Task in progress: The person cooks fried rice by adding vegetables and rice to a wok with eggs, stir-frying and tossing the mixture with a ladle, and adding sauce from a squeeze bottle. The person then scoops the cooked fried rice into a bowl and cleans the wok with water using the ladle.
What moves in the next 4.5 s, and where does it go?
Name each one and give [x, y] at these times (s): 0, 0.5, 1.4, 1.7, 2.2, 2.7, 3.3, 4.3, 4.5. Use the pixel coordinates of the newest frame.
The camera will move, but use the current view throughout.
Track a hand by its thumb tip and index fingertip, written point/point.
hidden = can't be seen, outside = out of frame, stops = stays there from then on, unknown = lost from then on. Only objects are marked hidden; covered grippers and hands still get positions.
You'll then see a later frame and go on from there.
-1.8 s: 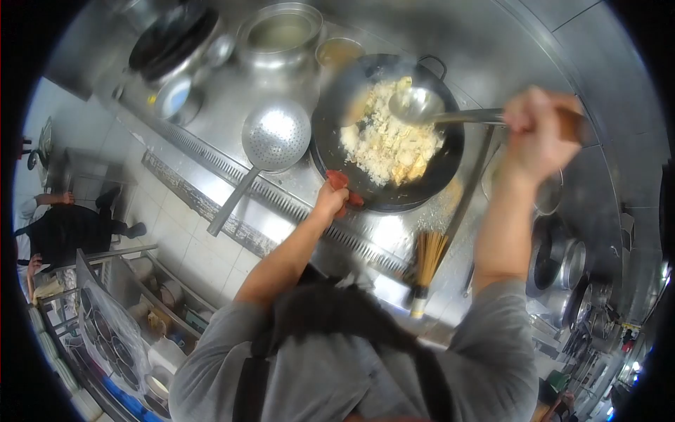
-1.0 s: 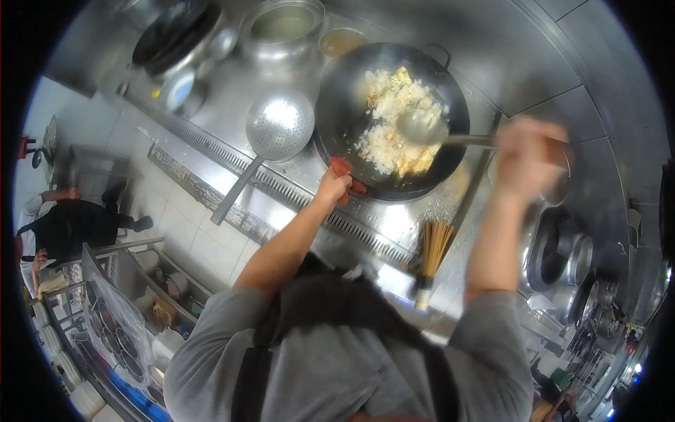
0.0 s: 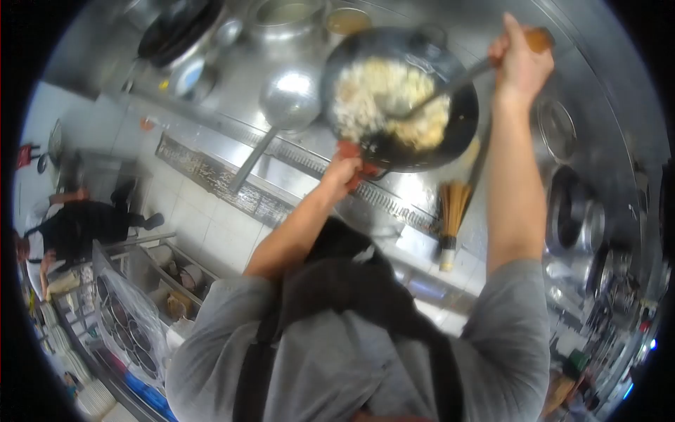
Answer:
black wok: [399, 100] [394, 115] [397, 75] [401, 73] [398, 72] [401, 72] [400, 72] [392, 107] [399, 105]
long metal ladle with wooden grip: [451, 87] [448, 103] [457, 53] [475, 51] [441, 47] [450, 49] [450, 28] [479, 105] [453, 95]
red cloth: [354, 160] [346, 182] [365, 135] [365, 133] [364, 134] [365, 134] [364, 136] [344, 166] [350, 168]
left hand: [359, 168]/[361, 158] [349, 185]/[353, 171] [370, 136]/[369, 124] [370, 137]/[369, 125] [369, 134]/[368, 123] [369, 134]/[369, 123] [366, 138]/[365, 126] [352, 169]/[353, 154] [353, 175]/[356, 162]
right hand: [512, 13]/[524, 29] [492, 38]/[503, 50] [507, 28]/[514, 39] outside/[523, 4] [479, 23]/[486, 30] [492, 14]/[497, 21] [488, 14]/[493, 23] [557, 29]/[565, 47] [499, 35]/[510, 47]

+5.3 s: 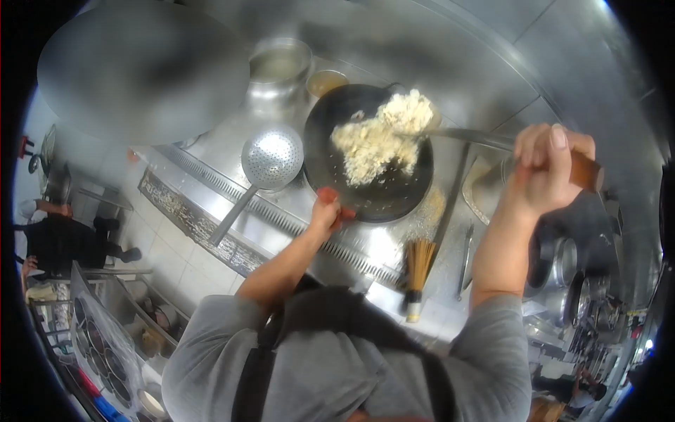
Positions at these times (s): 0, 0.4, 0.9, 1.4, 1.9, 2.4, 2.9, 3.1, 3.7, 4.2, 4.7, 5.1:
black wok: [368, 153] [369, 144] [367, 149] [367, 149] [367, 149] [367, 149] [374, 151] [374, 149] [371, 149] [370, 157] [351, 196] [360, 180]
long metal ladle with wooden grip: [475, 136] [431, 132] [404, 139] [388, 126] [422, 144] [426, 182] [416, 154] [455, 131] [410, 134] [429, 144] [431, 155] [403, 166]
red cloth: [333, 205] [334, 199] [283, 243] [244, 328] [247, 302] [291, 234] [337, 204] [338, 203] [336, 203] [335, 207] [306, 265] [317, 241]
left hand: [337, 206]/[337, 192] [340, 197]/[339, 190] [286, 235]/[288, 240] [250, 328]/[250, 324] [249, 298]/[248, 298] [292, 223]/[295, 222] [346, 193]/[347, 197] [343, 199]/[346, 194] [342, 207]/[343, 197] [339, 208]/[343, 201] [311, 267]/[320, 250] [323, 243]/[331, 226]
right hand: [549, 122]/[551, 139] [462, 63]/[469, 75] [443, 130]/[450, 136] [399, 91]/[404, 99] [459, 101]/[465, 112] [478, 158]/[481, 169] [426, 132]/[432, 140] [505, 111]/[507, 121] [421, 107]/[423, 112] [463, 61]/[471, 73] [498, 98]/[508, 113] [436, 104]/[444, 115]

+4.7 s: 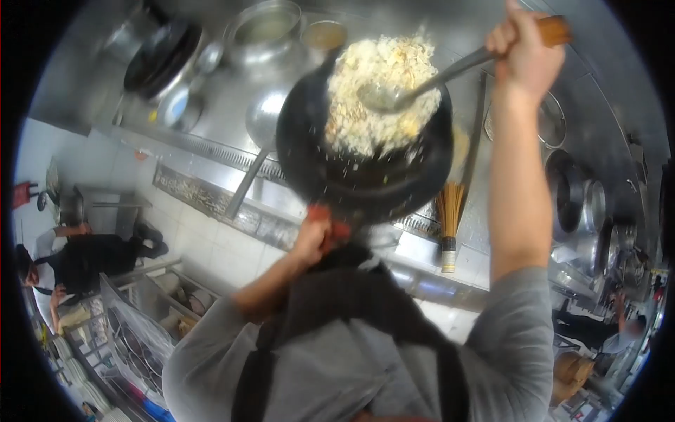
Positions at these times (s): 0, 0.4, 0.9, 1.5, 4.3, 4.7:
black wok: [365, 137] [374, 118] [369, 114] [383, 89] [380, 97] [380, 97]
long metal ladle with wooden grip: [448, 73] [418, 90] [438, 69] [438, 52] hidden hidden
red cloth: [327, 223] [336, 194] [339, 193] [349, 149] hidden [278, 304]
left hand: [333, 223]/[341, 204] [343, 195]/[349, 176] [349, 183]/[347, 171] [352, 139]/[352, 136] unknown
right hand: [513, 3]/[529, 20] [442, 15]/[454, 28] [480, 8]/[490, 20] outside unknown

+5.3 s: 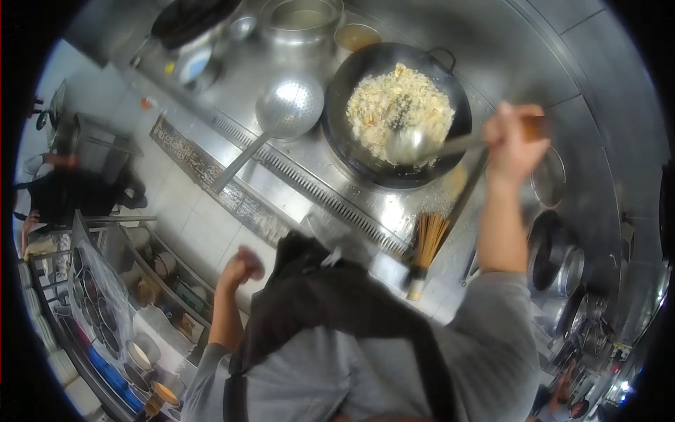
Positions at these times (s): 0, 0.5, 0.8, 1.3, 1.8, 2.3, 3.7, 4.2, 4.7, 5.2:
black wok: [397, 113] [397, 113] [394, 115] [394, 114] [398, 113] [398, 114] [388, 125] [396, 112] stops
long metal ladle with wooden grip: [459, 143] [457, 126] [444, 110] [448, 104] [466, 78] [462, 69] [420, 137] [489, 67] [443, 76] [416, 92]
red cloth: [251, 265] [346, 165] [350, 160] [351, 159] [351, 158] [351, 160] [339, 174] [348, 156] [313, 174] [282, 184]
left hand: [256, 261]/[255, 264] [351, 144]/[357, 158] [357, 157]/[358, 153] [355, 160]/[358, 150] [354, 159]/[357, 148] [355, 159]/[358, 149] [337, 177]/[343, 162] [351, 155]/[353, 143] [320, 160]/[311, 158] [284, 190]/[267, 173]
right hand: [512, 100]/[517, 114] [496, 107]/[502, 115] [480, 89]/[483, 100] [477, 80]/[485, 88] [498, 56]/[501, 69] [492, 42]/[497, 53] [491, 51]/[501, 69] [574, 65]/[572, 74] [470, 44]/[474, 55] [444, 55]/[448, 63]

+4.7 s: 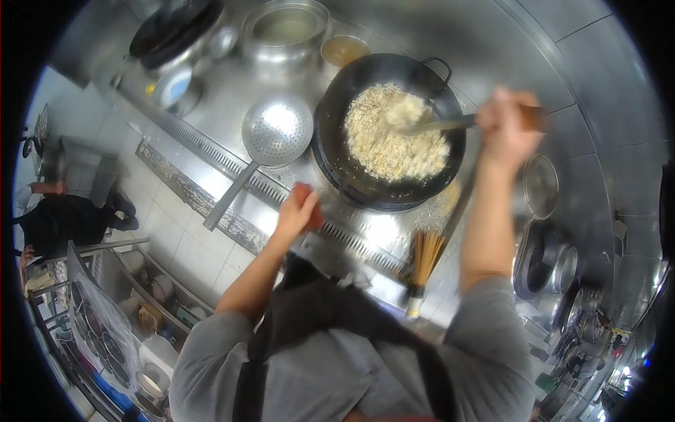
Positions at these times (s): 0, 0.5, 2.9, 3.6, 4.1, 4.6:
long metal ladle with wooden grip: [451, 123] [418, 135] hidden [418, 220] [397, 216] [396, 188]
red cloth: [308, 206] [276, 214] [276, 221] stops
sauce squeeze bottle with yellow label: hidden hidden outside [312, 204] [279, 268] [163, 409]
left hand: [315, 194]/[304, 189] [279, 223]/[260, 205] outside [323, 223]/[312, 183] [291, 272]/[270, 231] [171, 408]/[153, 407]
right hand: [484, 88]/[486, 99] [451, 93]/[454, 102] [328, 236]/[347, 229] [409, 265]/[406, 249] [399, 276]/[405, 262] [399, 242]/[405, 238]

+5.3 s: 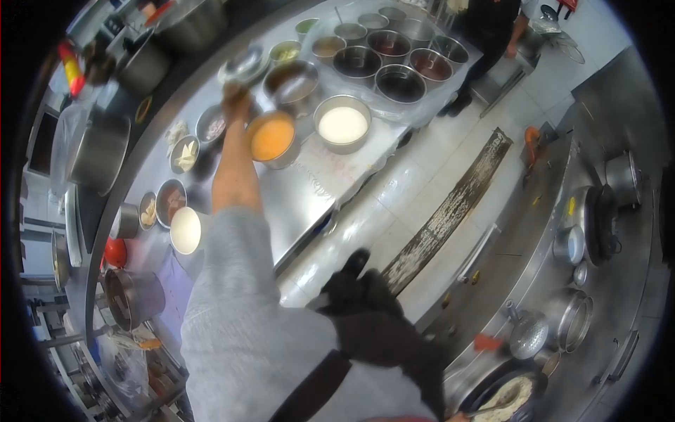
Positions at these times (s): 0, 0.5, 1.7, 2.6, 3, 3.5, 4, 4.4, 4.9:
long metal ladle with wooden grip: [485, 410] hidden outside outside outside outside outside outside outside
red cloth: [486, 343] [486, 343] [504, 375] [503, 392] stops
left hand: [254, 89]/[234, 87] [393, 237]/[390, 228] [508, 377]/[507, 375] [499, 394]/[499, 395] stops
right hand: [459, 411]/[456, 414] outside outside outside outside outside outside outside outside

